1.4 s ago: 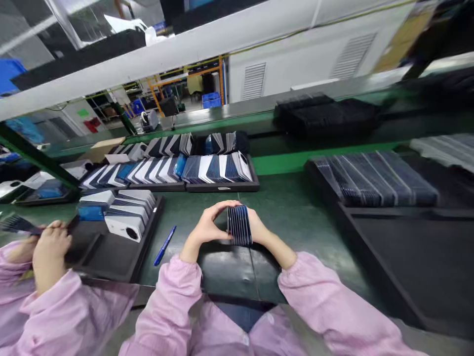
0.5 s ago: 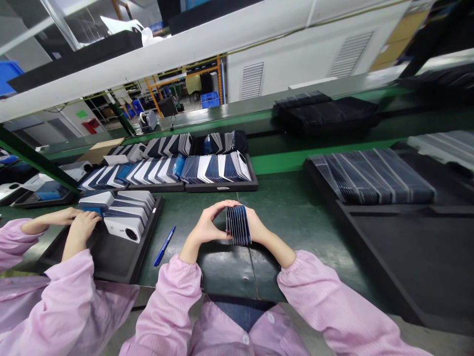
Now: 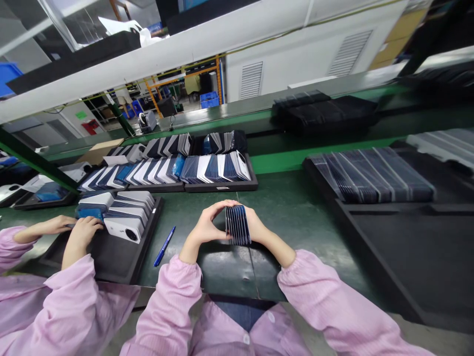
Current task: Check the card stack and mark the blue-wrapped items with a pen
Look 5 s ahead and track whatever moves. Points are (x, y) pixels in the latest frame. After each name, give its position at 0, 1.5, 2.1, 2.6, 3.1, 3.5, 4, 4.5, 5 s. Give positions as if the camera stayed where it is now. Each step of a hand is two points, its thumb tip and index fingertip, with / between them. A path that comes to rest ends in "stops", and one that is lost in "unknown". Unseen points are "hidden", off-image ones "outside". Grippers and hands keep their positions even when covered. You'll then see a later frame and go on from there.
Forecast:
stack of blue-wrapped phone back covers: (238, 225) (225, 209) (232, 232) (212, 210) (222, 216) stops
left hand: (237, 241)/(233, 206) (239, 226)/(222, 194) (237, 242)/(244, 205) (213, 203)/(217, 194) (232, 216)/(215, 190) (229, 224)/(212, 187) (227, 219)/(212, 185) (225, 215)/(212, 186) (225, 214)/(212, 187)
right hand: (225, 236)/(222, 205) (224, 232)/(221, 208) (246, 234)/(222, 251) (225, 226)/(221, 220) (217, 240)/(216, 213) (218, 242)/(217, 210) stops

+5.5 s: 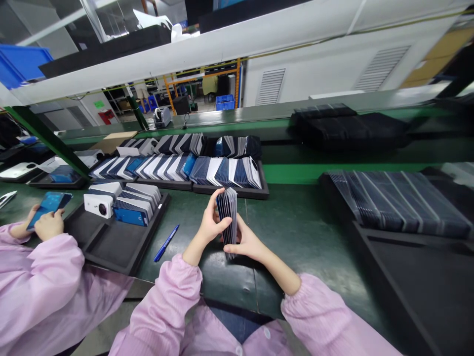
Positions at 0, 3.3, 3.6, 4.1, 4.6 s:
stack of blue-wrapped phone back covers: (228, 220) (175, 204) (187, 204) (228, 219) (213, 209)
blue pen: (167, 243) (167, 243) (220, 207) (269, 215) (247, 224)
blue-wrapped phone back cover: hidden (175, 204) (187, 204) (230, 217) (215, 208)
left hand: (233, 219)/(222, 190) (156, 208)/(179, 187) (173, 202)/(195, 188) (221, 214)/(236, 206) (207, 207)/(220, 195)
right hand: (222, 250)/(222, 212) (186, 224)/(182, 215) (231, 204)/(233, 206) (244, 209)/(250, 214) (222, 225)/(232, 229)

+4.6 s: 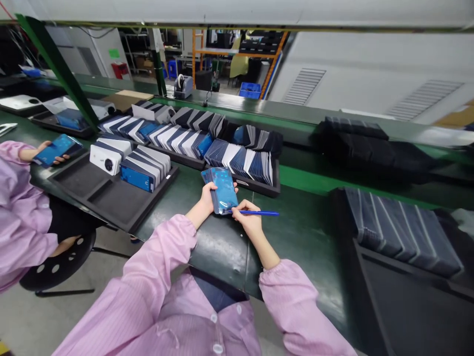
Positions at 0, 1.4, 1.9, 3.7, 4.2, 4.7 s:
stack of blue-wrapped phone back covers: (221, 192) (230, 198) (214, 186) hidden (211, 183) (221, 191)
blue pen: (256, 213) (260, 207) (272, 214) hidden (258, 209) (258, 216)
blue-wrapped phone back cover: (224, 191) (239, 202) (244, 212) hidden hidden hidden
blue-wrapped phone back cover: hidden hidden (216, 186) hidden (241, 207) (242, 206)
blue-wrapped phone back cover: hidden hidden hidden hidden (213, 183) (224, 191)
left hand: (216, 188)/(232, 180) (231, 188)/(237, 192) (213, 177)/(224, 176) unknown
right hand: (229, 208)/(237, 214) (245, 195)/(247, 200) (261, 197)/(256, 196) unknown

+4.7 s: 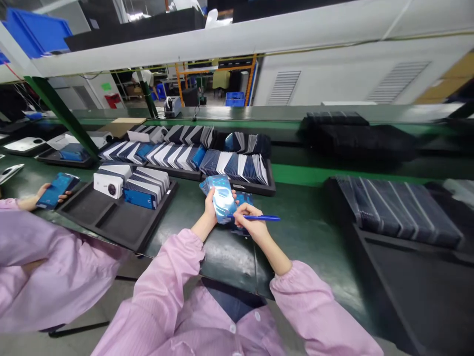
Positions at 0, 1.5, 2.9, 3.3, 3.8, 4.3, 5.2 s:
blue pen: (258, 218) (271, 211) (254, 220) (255, 218) (262, 213) (255, 213) (257, 220)
blue-wrapped phone back cover: (223, 199) (242, 204) (244, 206) (244, 206) hidden hidden hidden
blue-wrapped phone back cover: hidden (221, 198) (224, 201) (225, 201) (238, 206) (241, 214) (244, 205)
left hand: (213, 187)/(231, 189) (218, 184)/(225, 188) (213, 187)/(230, 186) (214, 187)/(230, 186) (231, 195)/(230, 192) (200, 183)/(218, 182) (214, 188)/(232, 185)
right hand: (234, 211)/(236, 215) (248, 200)/(252, 200) (228, 217)/(237, 223) (232, 214)/(239, 220) (242, 204)/(250, 204) (245, 204)/(251, 207) (230, 219)/(237, 222)

